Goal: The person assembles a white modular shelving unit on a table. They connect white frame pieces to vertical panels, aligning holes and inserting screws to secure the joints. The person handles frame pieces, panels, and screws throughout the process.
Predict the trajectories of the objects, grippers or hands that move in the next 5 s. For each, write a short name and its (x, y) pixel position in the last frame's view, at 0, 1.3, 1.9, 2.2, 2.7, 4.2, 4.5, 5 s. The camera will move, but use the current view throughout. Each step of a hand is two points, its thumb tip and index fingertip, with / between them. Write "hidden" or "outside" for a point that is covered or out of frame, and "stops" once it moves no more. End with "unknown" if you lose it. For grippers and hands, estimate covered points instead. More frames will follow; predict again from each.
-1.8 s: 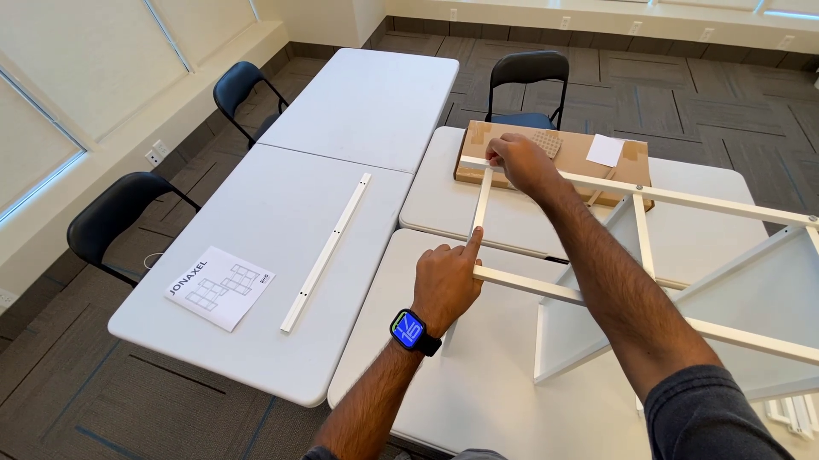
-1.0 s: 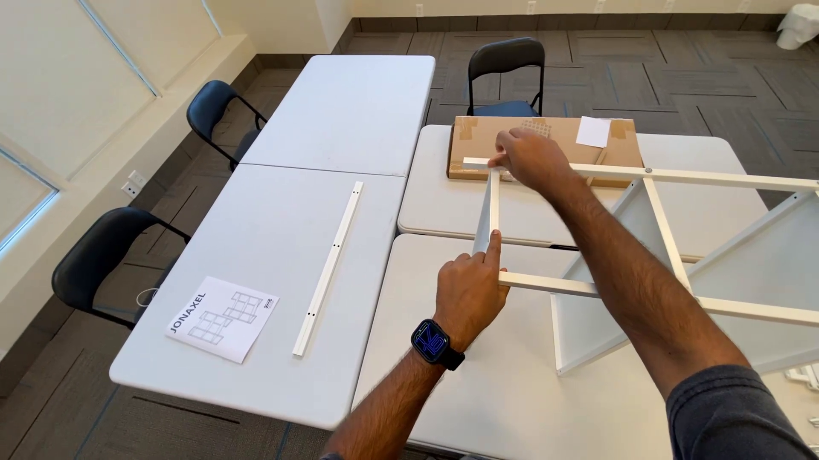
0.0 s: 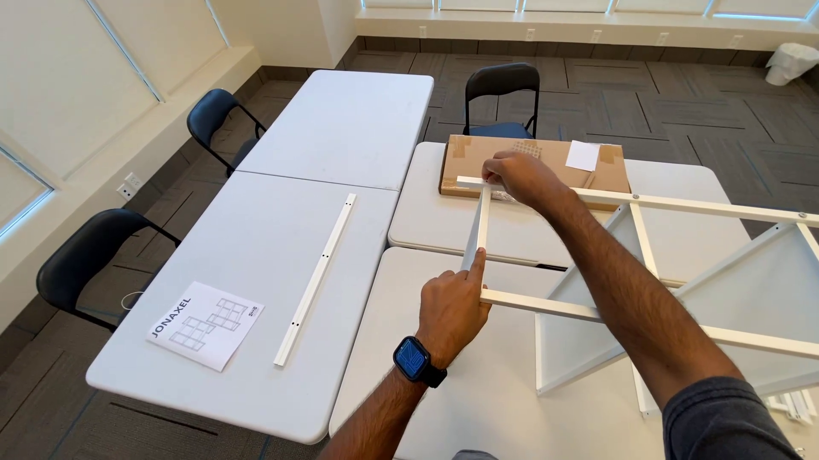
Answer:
white shelving unit: (646, 291) (631, 289) (632, 289) (629, 288) (629, 288) (637, 290) (635, 289) (630, 287)
right hand: (488, 184)/(488, 180) (478, 182)/(474, 180) (477, 181)/(478, 176) (480, 181)/(479, 177) (467, 177)/(485, 181) (482, 180)/(489, 180) (477, 172)/(490, 178) (478, 180)/(479, 178)

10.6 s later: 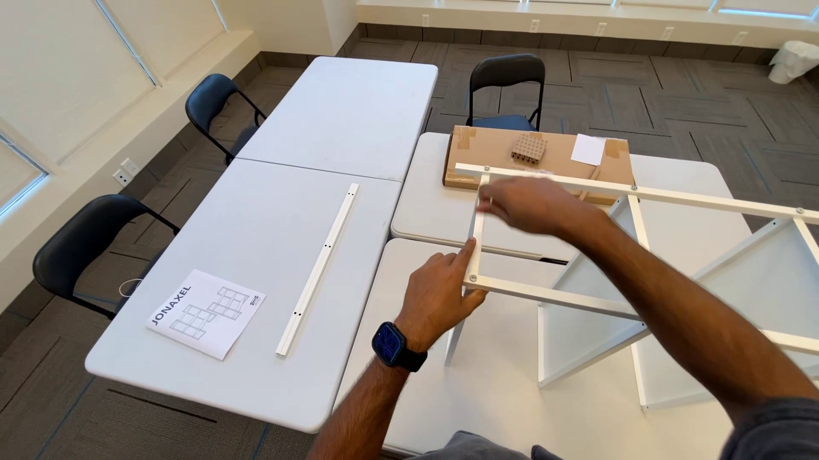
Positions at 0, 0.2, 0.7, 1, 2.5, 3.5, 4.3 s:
left hand: (483, 289)/(472, 240) (479, 288)/(465, 235) (481, 289)/(465, 231) (479, 288)/(458, 226) (484, 288)/(461, 223) (474, 291)/(467, 236) (473, 290)/(467, 238)
right hand: (478, 206)/(487, 208) (479, 279)/(485, 269) (489, 282)/(481, 274) (477, 280)/(479, 272) (476, 280)/(484, 277) (674, 325)/(665, 315) (651, 226)/(652, 221)

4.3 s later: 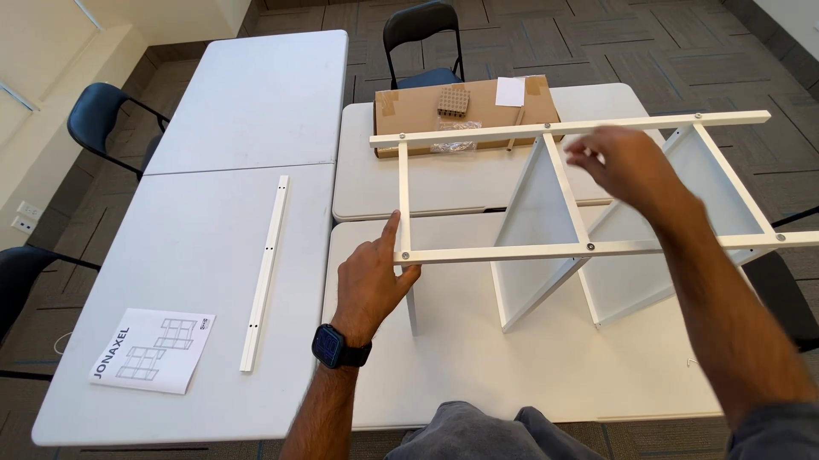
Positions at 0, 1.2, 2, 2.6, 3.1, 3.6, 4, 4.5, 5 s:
right hand: (568, 161)/(569, 155) (554, 124)/(548, 123) (457, 125)/(455, 122) (405, 139)/(406, 137) (400, 140)/(403, 134) (405, 138)/(406, 135) (407, 137)/(401, 132) (408, 134)/(401, 133) (408, 135)/(409, 134)

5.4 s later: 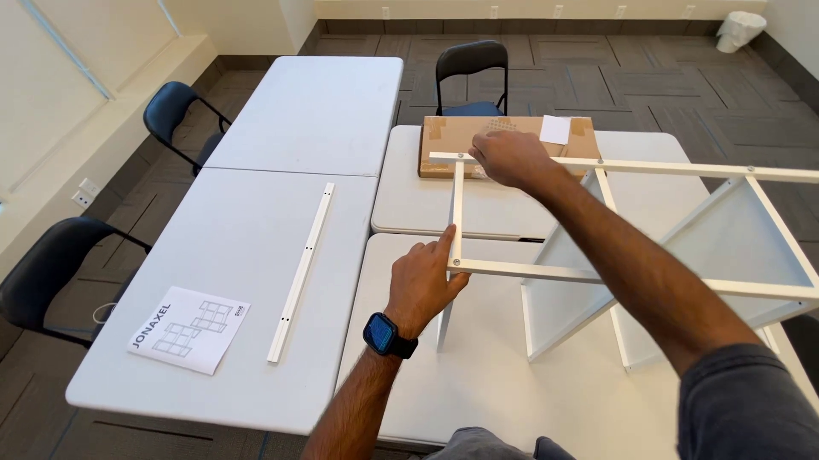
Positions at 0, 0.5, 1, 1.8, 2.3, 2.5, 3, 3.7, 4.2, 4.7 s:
silver screw: (750, 170) (750, 170) (750, 170) (750, 170) (753, 171) (752, 172) (738, 170) (728, 170) hidden hidden
left hand: (463, 271)/(451, 228) (464, 269)/(467, 228) (464, 270)/(473, 232) (462, 267)/(466, 234) (456, 266)/(458, 235) (456, 266)/(457, 236) (451, 267)/(452, 238) (454, 268)/(453, 239) stops
right hand: (473, 150)/(480, 156) (647, 218)/(647, 223) outside (774, 177)/(768, 169) (762, 162)/(752, 157) (762, 164)/(750, 159) (745, 162)/(740, 163) (733, 161)/(741, 172) (750, 163)/(742, 162) (746, 164)/(743, 165)

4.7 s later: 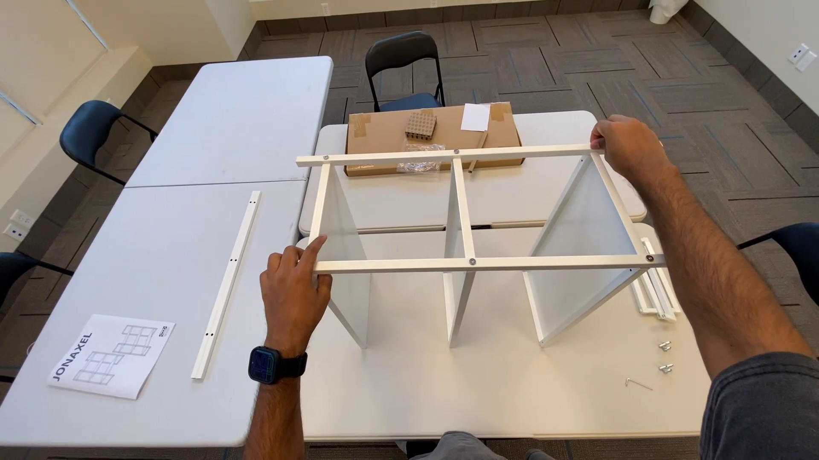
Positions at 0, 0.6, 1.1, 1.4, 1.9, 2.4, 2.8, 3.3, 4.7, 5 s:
left hand: (323, 269)/(321, 241) (321, 270)/(319, 240) (323, 270)/(321, 240) (322, 270)/(320, 240) (322, 271)/(321, 240) (317, 274)/(319, 238) (325, 275)/(320, 239) (328, 273)/(329, 240) (492, 269)/(476, 239) (499, 271)/(466, 264)
right hand: (597, 139)/(597, 140) (597, 131)/(605, 137) (601, 140)/(599, 140) (597, 140)/(595, 137) (594, 139)/(599, 140) (600, 137)/(610, 149) (694, 185)/(696, 185) (636, 298)/(637, 272) (585, 294)/(594, 294) (579, 297)/(587, 296)

